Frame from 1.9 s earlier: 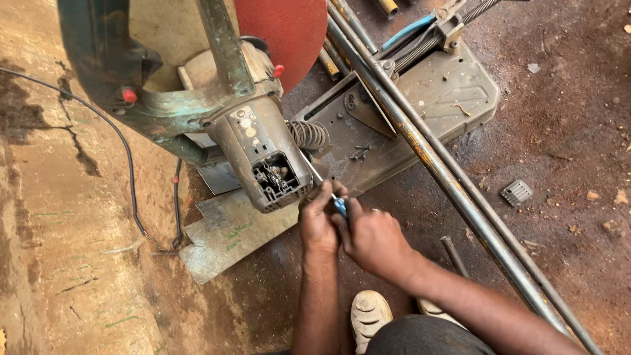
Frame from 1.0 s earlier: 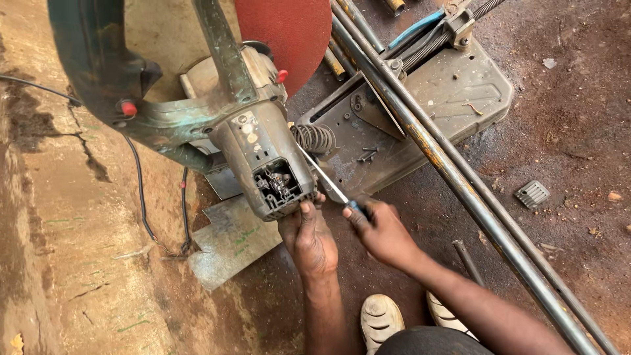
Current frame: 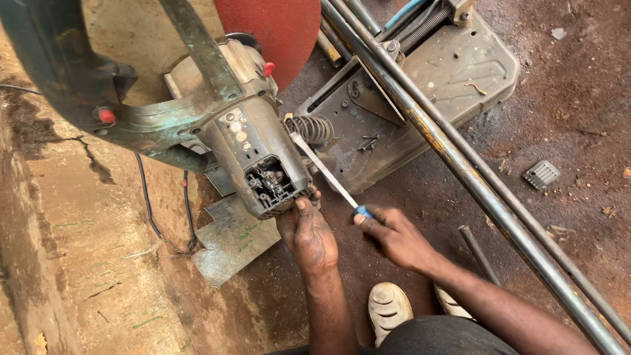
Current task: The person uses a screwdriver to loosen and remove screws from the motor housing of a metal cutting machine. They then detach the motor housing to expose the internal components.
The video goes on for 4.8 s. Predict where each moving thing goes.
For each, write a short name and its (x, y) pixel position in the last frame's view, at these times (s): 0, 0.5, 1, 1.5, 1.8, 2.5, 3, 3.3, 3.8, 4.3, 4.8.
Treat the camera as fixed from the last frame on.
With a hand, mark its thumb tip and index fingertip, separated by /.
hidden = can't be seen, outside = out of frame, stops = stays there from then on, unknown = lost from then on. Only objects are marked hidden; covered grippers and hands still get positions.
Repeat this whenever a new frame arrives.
blue-handled screwdriver: (350, 201) (338, 198) (337, 197) (335, 197) (336, 197) (338, 208) (336, 199) (336, 210) (337, 210) (334, 210) (337, 201)
right hand: (358, 215)/(359, 230) (342, 211)/(344, 228) (341, 211)/(342, 227) (341, 212)/(337, 226) (341, 212)/(340, 228) (345, 204)/(330, 224) (346, 220)/(350, 206) (352, 234)/(338, 233) (356, 227)/(357, 204) (347, 227)/(353, 208) (352, 216)/(358, 200)

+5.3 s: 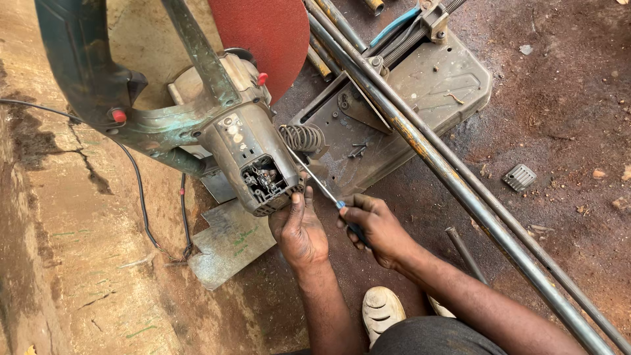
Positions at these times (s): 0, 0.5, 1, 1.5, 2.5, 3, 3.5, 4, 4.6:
blue-handled screwdriver: (331, 197) (379, 234) (384, 262) stops
metal chop saw with grey motor housing: (232, 122) (233, 124) (238, 123) (269, 114) (270, 105) (265, 106) (264, 105) (260, 108) (259, 108)
left hand: (294, 195)/(293, 185) (293, 195)/(290, 184) (301, 196)/(289, 181) (314, 191)/(292, 173) (308, 188)/(285, 170) (312, 187)/(290, 168) stops
right hand: (344, 211)/(335, 206) (395, 245)/(394, 235) (295, 131)/(286, 142) (307, 123)/(298, 131) (320, 103)/(318, 116) (310, 106)/(304, 118) (308, 109)/(302, 120) (303, 109)/(296, 116) (299, 117)/(295, 126)

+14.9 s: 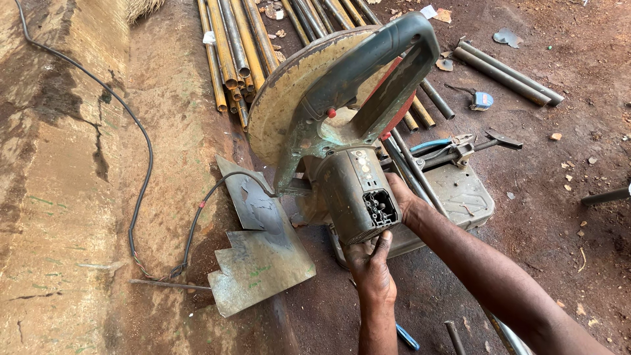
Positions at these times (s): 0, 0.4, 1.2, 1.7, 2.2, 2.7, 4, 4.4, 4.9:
right hand: (371, 179)/(360, 187) (369, 177)/(361, 188) (369, 180)/(359, 188) (368, 182)/(359, 189) (369, 183)/(360, 189) (370, 183)/(363, 190) (367, 181)/(358, 189) (368, 197)/(359, 204) (405, 217)/(405, 223)

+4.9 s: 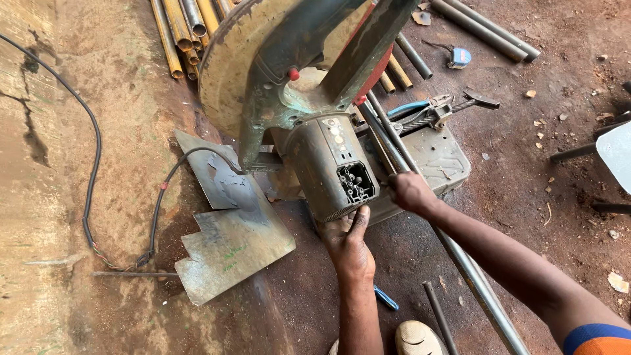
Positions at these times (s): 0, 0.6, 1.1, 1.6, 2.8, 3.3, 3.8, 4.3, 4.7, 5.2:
metal chop saw with grey motor housing: (315, 130) (323, 131) (330, 129) (333, 131) (341, 129) (340, 130) (340, 131) (348, 131) (351, 125) (354, 122)
left hand: (364, 210)/(348, 193) (360, 219)/(343, 190) (352, 199)/(320, 175) (355, 197)/(320, 178) (365, 196)/(325, 180) (366, 196)/(321, 175) (364, 174)/(312, 147) (376, 161)/(321, 146) (376, 148)/(329, 134) (373, 142)/(325, 131)
right hand: (391, 185)/(391, 191) (380, 161)/(366, 173) (367, 141)/(346, 152) (374, 144)/(351, 156) (382, 139)/(365, 148) (385, 139)/(366, 148) (375, 144)/(356, 155) (383, 147)/(363, 161) (384, 140)/(366, 155) (386, 138)/(388, 145)

